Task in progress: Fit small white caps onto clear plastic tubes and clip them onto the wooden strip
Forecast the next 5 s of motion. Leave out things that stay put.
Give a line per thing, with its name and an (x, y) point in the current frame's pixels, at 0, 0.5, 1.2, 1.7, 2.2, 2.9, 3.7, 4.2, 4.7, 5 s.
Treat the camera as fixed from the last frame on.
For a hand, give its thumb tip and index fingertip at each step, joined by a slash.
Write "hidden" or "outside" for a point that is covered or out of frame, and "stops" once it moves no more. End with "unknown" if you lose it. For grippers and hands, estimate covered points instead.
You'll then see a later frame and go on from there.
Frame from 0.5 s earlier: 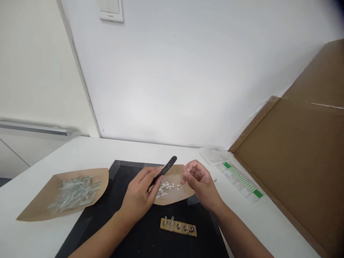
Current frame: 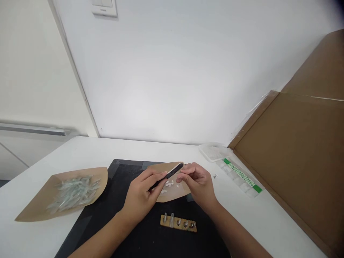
clear plastic tube-like tip: (179, 173) (177, 172) (173, 175) (169, 175) (168, 172) (166, 178) (169, 170) stops
right hand: (178, 173)/(182, 176) (182, 175)/(177, 175) (177, 177)/(182, 186) (173, 176)/(177, 184) (171, 175)/(174, 184) (169, 175)/(172, 184) (172, 173)/(173, 181) (173, 174)/(171, 180) (171, 172)/(171, 176) (172, 172)/(170, 173)

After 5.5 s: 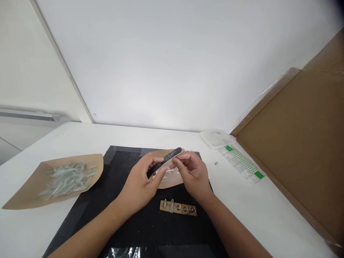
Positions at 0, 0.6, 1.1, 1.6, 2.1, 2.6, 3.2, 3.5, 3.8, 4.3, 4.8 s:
clear plastic tube-like tip: (173, 159) (172, 163) (173, 162) (172, 163) (174, 162) (172, 160) (168, 164) (166, 167) (171, 161) stops
left hand: (164, 167)/(165, 163) (161, 164)/(164, 157) (164, 166)/(168, 162) stops
right hand: (175, 160)/(177, 161) (173, 166)/(176, 165) (175, 164)/(175, 167) (176, 164)/(174, 164) (179, 162)/(177, 167) stops

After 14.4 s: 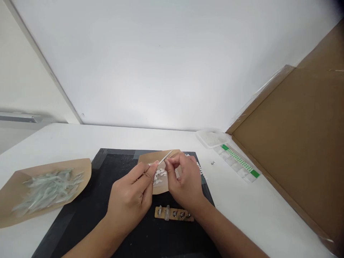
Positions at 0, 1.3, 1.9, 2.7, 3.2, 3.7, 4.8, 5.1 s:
black nail file: (157, 165) (129, 174) stops
clear plastic tube-like tip: (166, 161) (166, 172) (167, 176) (170, 184) (169, 183) (177, 202) (177, 213) (178, 213)
left hand: (151, 175)/(162, 164) (153, 169)/(159, 163) (164, 176)/(169, 175) (167, 184)/(171, 182) (167, 183)/(169, 183) (154, 180)/(170, 169) (169, 220)/(179, 220) (174, 224)/(182, 221)
right hand: (166, 165)/(167, 170) (169, 172)/(174, 178) (172, 176)/(171, 183) (164, 187)/(175, 185) (164, 187)/(172, 181) (172, 221)/(180, 196) (171, 217)/(184, 209) (171, 216)/(183, 209)

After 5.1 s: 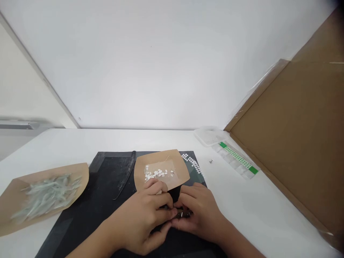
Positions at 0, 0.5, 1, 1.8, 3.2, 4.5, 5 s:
clear plastic tube-like tip: hidden hidden hidden hidden (61, 182) (66, 164) (50, 184)
left hand: (171, 225)/(179, 221) (177, 220)/(174, 216) (177, 214)/(175, 219) (173, 210)/(176, 200) unknown
right hand: (169, 217)/(181, 209) (182, 220)/(185, 205) (186, 219)/(189, 208) (198, 174)/(192, 176) (69, 185)/(72, 180) (58, 179)/(60, 173) (57, 192)/(50, 191)

